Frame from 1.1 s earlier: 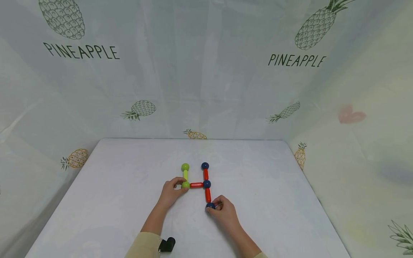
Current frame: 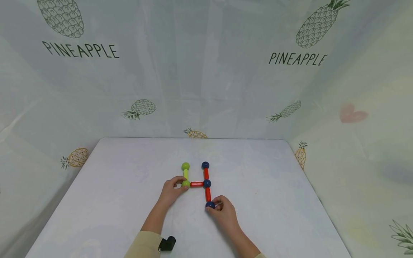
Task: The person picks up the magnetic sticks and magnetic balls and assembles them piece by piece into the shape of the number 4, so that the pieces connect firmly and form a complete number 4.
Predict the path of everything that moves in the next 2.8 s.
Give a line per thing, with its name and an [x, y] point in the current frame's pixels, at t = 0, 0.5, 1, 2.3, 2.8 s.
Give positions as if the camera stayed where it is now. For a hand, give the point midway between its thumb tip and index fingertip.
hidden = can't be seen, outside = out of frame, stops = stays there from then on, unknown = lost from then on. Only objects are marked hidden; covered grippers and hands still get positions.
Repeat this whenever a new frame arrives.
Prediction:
right hand: [210, 209] [208, 209] [206, 205] [205, 205] [214, 194]

